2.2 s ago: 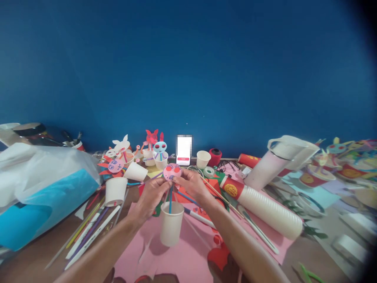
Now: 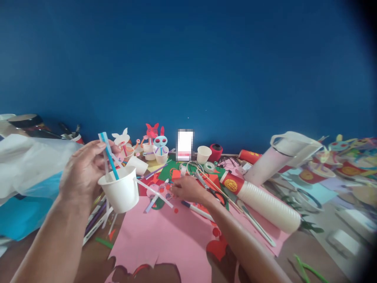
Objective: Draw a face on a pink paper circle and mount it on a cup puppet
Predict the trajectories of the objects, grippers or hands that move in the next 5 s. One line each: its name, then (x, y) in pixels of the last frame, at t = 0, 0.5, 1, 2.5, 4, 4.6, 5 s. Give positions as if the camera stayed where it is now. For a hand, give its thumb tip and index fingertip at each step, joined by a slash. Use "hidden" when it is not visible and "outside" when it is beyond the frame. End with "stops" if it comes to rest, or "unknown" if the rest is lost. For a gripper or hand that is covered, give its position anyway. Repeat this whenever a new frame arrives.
white paper cup with straws: (121, 189) (122, 192) (125, 194) (154, 208) (157, 219) (158, 210) (156, 221)
pink paper circle with drawn face: (171, 189) (165, 208) (165, 208) (165, 208) hidden hidden hidden
white glue tube: (183, 171) (183, 171) (183, 171) (183, 167) (173, 163) (176, 161) (169, 168)
left hand: (108, 147)/(113, 145) (113, 147)/(118, 145) (119, 148)/(122, 146) (167, 176)/(171, 175) (168, 170)/(169, 170) (162, 166)/(161, 168) (169, 172)/(168, 170)
right hand: (174, 188)/(180, 197) (174, 199)/(183, 203) (184, 172)/(186, 165) (191, 173)/(187, 174) (178, 169)/(172, 162) (179, 166)/(178, 168) (173, 173)/(173, 173)

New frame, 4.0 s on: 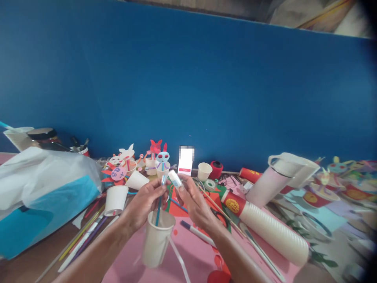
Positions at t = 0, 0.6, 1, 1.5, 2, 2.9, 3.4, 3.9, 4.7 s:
white paper cup with straws: (158, 238) (159, 229) (157, 241) (155, 238) (153, 237) (154, 237) (154, 237) (156, 238) (159, 239)
white glue tube: (176, 180) (179, 178) (172, 185) (165, 185) (164, 185) (164, 184) (164, 183) (165, 184) (167, 184)
left hand: (171, 187)/(171, 187) (165, 183)/(164, 184) (172, 189)/(170, 187) (166, 185)/(165, 186) (165, 184)/(164, 185) (166, 184)/(164, 188) (165, 183)/(163, 188) (167, 183)/(165, 188) (168, 185)/(163, 193)
right hand: (180, 186)/(174, 179) (182, 183)/(180, 185) (176, 190)/(175, 190) (168, 195)/(171, 196) (168, 196)/(170, 200) (172, 193)/(169, 203) (169, 195)/(172, 202) (173, 192)/(172, 204) (170, 195)/(173, 183)

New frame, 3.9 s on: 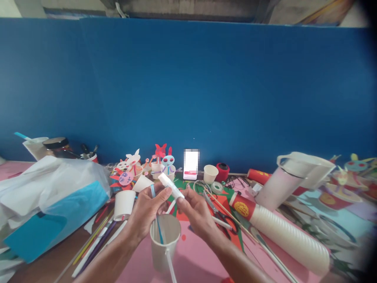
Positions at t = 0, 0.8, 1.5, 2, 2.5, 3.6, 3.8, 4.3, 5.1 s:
white paper cup with straws: (165, 243) (168, 243) (183, 244) (171, 249) (173, 245) (174, 244) (174, 245) (174, 244) (175, 247)
white glue tube: (171, 188) (174, 188) (223, 166) (214, 174) (197, 193) (192, 196) stops
left hand: (173, 187)/(172, 192) (175, 188)/(170, 197) (179, 194)/(180, 188) (182, 195)/(182, 189) (183, 195)/(185, 199) (183, 197)/(185, 204) (185, 198)/(185, 207) (186, 198)/(185, 206) (187, 200)/(187, 207)
right hand: (180, 196)/(180, 208) (177, 199)/(179, 186) (230, 168)/(227, 163) (212, 173)/(213, 170) (193, 198)/(192, 190) (189, 201)/(186, 194) (187, 203)/(184, 196) stops

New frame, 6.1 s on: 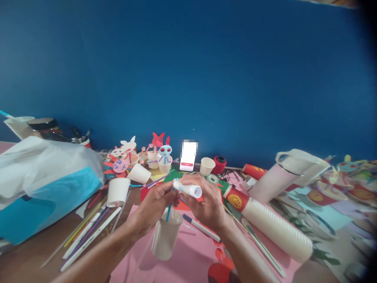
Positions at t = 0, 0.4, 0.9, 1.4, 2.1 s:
white paper cup with straws: (167, 234) (166, 235) (166, 235) (168, 236) (164, 221)
white glue tube: (188, 189) (188, 187) (187, 187) (188, 179) (190, 178)
left hand: (182, 190)/(183, 196) (182, 190)/(180, 198) (183, 189)/(182, 196) (181, 189)/(181, 192) (168, 180)/(167, 176)
right hand: (183, 193)/(180, 185) (184, 191)/(180, 184) (184, 191)/(181, 184) (186, 182)/(184, 177) (189, 174)/(190, 175)

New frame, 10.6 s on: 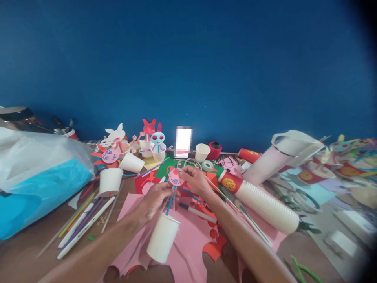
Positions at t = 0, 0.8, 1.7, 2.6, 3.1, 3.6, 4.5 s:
right hand: (180, 172)/(180, 176) (180, 171)/(181, 175) (179, 172)/(180, 176) (181, 169)/(180, 176) (170, 181)/(171, 182) unknown

